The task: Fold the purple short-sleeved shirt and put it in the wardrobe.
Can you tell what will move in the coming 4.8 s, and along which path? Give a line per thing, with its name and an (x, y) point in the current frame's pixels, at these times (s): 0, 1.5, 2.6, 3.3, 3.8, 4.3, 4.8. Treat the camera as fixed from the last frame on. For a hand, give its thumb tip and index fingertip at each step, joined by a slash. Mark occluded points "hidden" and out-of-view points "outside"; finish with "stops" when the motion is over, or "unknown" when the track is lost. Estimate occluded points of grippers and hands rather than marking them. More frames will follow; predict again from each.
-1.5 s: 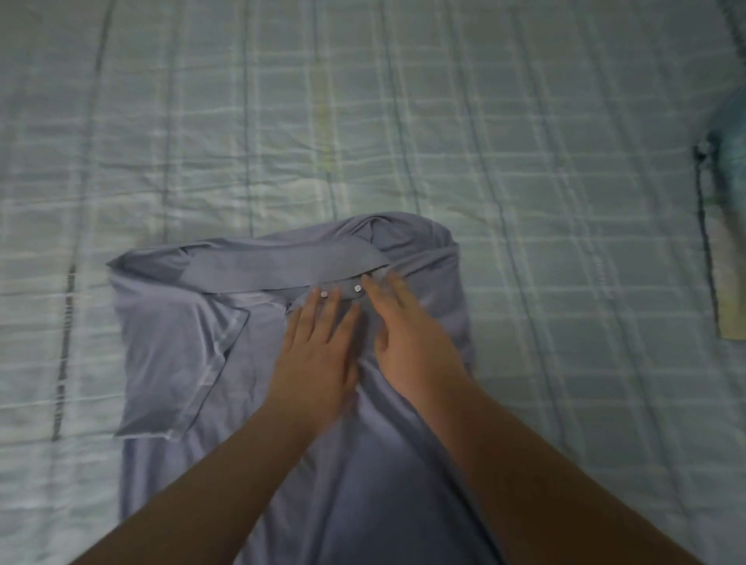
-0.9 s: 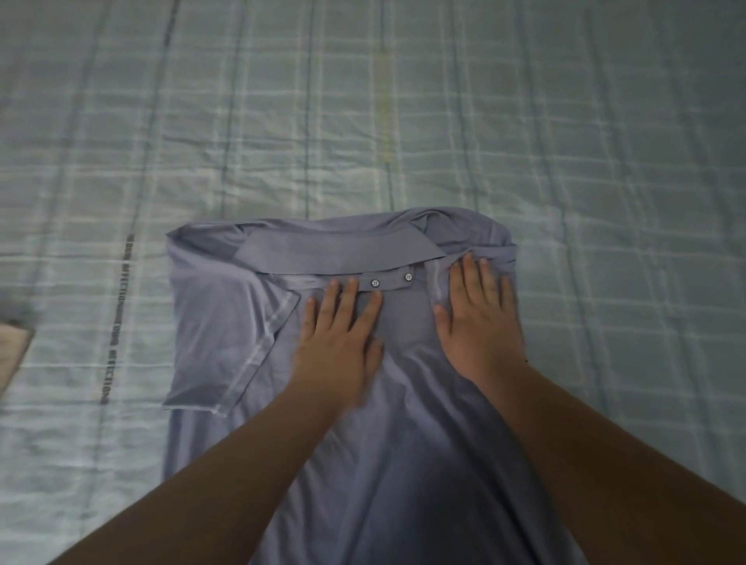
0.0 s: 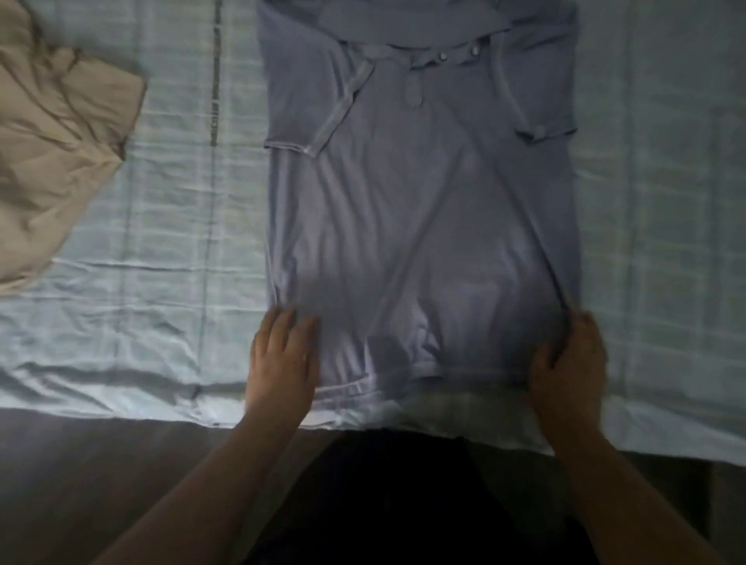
purple short-sleeved shirt: (422, 204) (417, 217) (413, 107) (415, 112) (416, 92) stops
left hand: (309, 352)/(308, 320) (242, 361)/(237, 341) (243, 20)/(247, 13) (313, 40)/(303, 13) (344, 22)/(353, 9) (417, 12)/outside (421, 14)/(405, 12)
right hand: (547, 344)/(568, 319) (627, 360)/(631, 347) outside (528, 32)/(537, 14) (516, 67)/(508, 79) (417, 173)/(412, 179) (409, 177)/(411, 176)

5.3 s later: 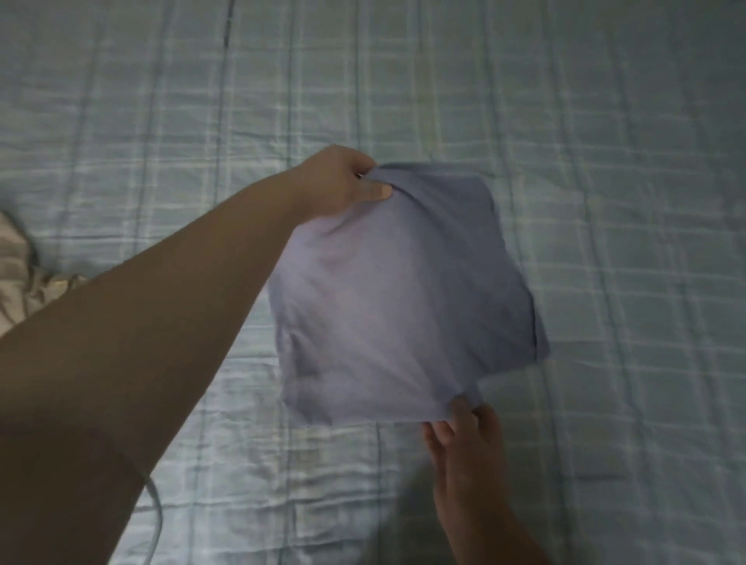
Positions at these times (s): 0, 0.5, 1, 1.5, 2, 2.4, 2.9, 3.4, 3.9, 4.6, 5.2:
purple short-sleeved shirt: (402, 297) (420, 414) outside (409, 507) (398, 484) (403, 467) (411, 475) (431, 481) (406, 509) (326, 495) (344, 478)
left hand: (391, 190)/(372, 195) (271, 344)/(272, 317) outside (290, 431)/(277, 425) (317, 466)/(311, 429) outside/(385, 510) (435, 533)/(437, 495) (484, 390)/(488, 377) (426, 385)/(449, 394) (260, 398)/(279, 393) (342, 474)/(325, 426)
right hand: (449, 395)/(452, 391) (531, 464)/(574, 419) outside (533, 405)/(521, 380) (477, 461)/(471, 419) (452, 544)/(448, 489) (534, 512)/(525, 493) (510, 523)/(517, 518) (483, 564)/outside outside/(297, 543) (363, 494)/(370, 447)

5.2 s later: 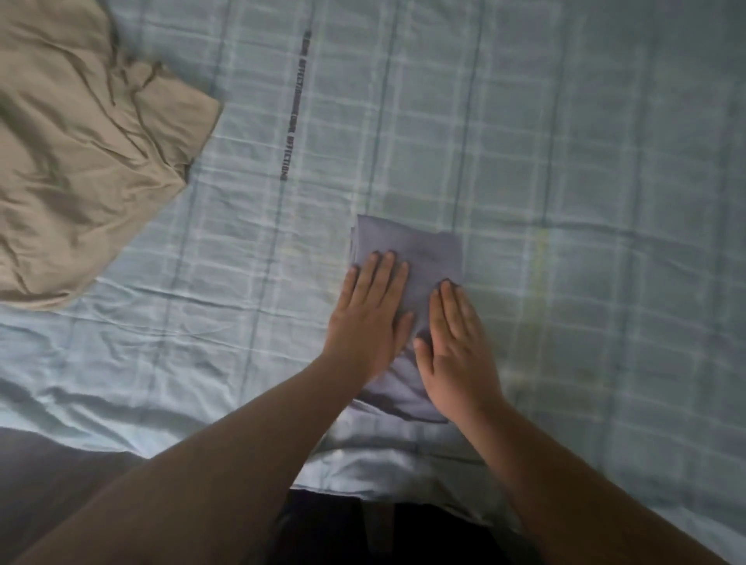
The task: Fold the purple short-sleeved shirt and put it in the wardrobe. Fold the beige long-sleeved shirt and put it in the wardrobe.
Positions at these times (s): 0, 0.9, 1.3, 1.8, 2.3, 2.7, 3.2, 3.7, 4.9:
purple short-sleeved shirt: (408, 317) (404, 318) (123, 427) hidden hidden hidden hidden hidden hidden
left hand: (407, 312)/(397, 267) (387, 372)/(390, 385) (91, 439)/(132, 388) unknown
right hand: (425, 334)/(439, 295) (409, 247)/(414, 245) (304, 257)/(263, 273) unknown

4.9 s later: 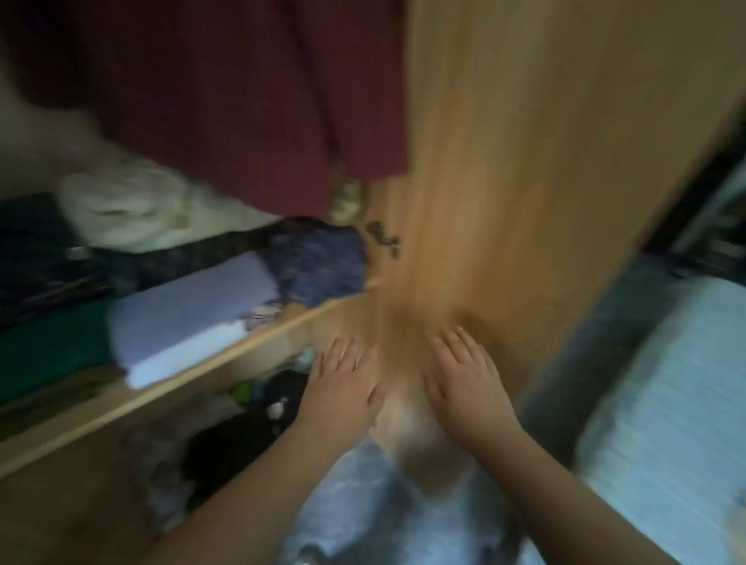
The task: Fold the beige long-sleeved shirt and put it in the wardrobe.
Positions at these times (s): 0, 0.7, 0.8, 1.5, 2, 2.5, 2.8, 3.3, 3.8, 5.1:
left hand: (383, 381)/(374, 342) outside outside outside outside outside outside outside unknown
right hand: (430, 377)/(431, 345) outside outside outside outside outside outside outside unknown

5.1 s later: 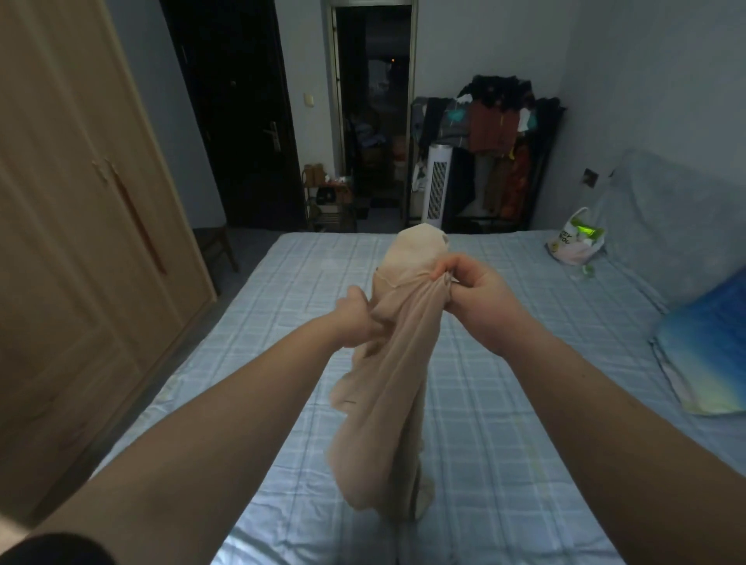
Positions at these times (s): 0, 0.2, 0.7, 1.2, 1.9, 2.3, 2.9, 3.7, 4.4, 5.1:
beige long-sleeved shirt: (390, 379) (405, 379) (413, 376) (397, 369) (411, 407) (377, 406) (316, 484) outside outside outside
left hand: (392, 332)/(369, 308) (399, 319)/(396, 314) (412, 277)/(417, 261) (389, 281)/(388, 270) (340, 366)/(339, 351) (299, 339)/(283, 358) (189, 357)/(179, 367) (58, 431)/(127, 400) (82, 390)/(96, 415) (105, 368)/(104, 391)
right hand: (439, 291)/(431, 283) (476, 304)/(473, 290) (471, 287)/(468, 259) (451, 248)/(439, 251) (442, 264)/(435, 268) (452, 255)/(444, 250) (489, 282)/(480, 283) (457, 370)/(450, 389) (467, 351)/(460, 343) (473, 346)/(468, 344)

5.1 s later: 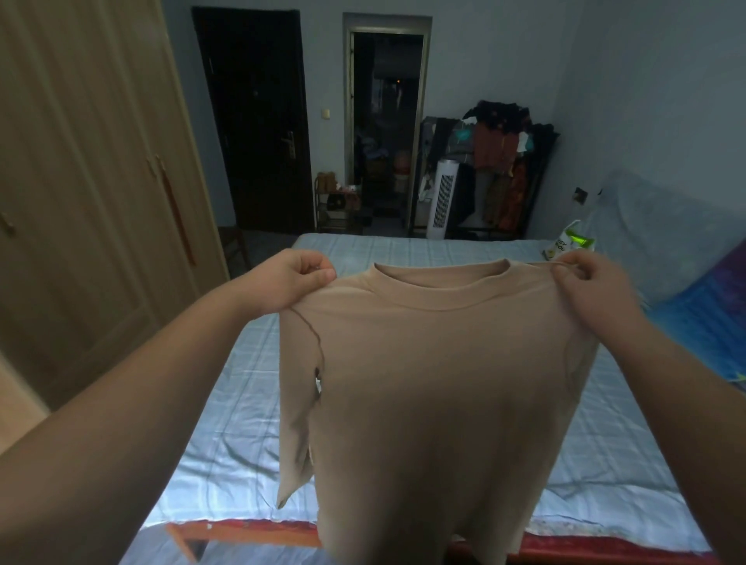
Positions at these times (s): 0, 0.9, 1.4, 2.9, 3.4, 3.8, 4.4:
beige long-sleeved shirt: (434, 408) (467, 361) (519, 356) (474, 372) (474, 366) (477, 376) (485, 380)
left hand: (337, 271)/(336, 284) (353, 225)/(356, 242) (405, 252)/(404, 269) (427, 328)/(422, 333) (451, 342)/(442, 333) (452, 343)/(443, 333) (476, 402)/(467, 391)
right hand: (554, 264)/(548, 266) (618, 240)/(611, 247) (629, 260)/(629, 273) (497, 331)/(502, 333) (486, 341)/(486, 333) (484, 343)/(485, 335) (514, 408)/(511, 395)

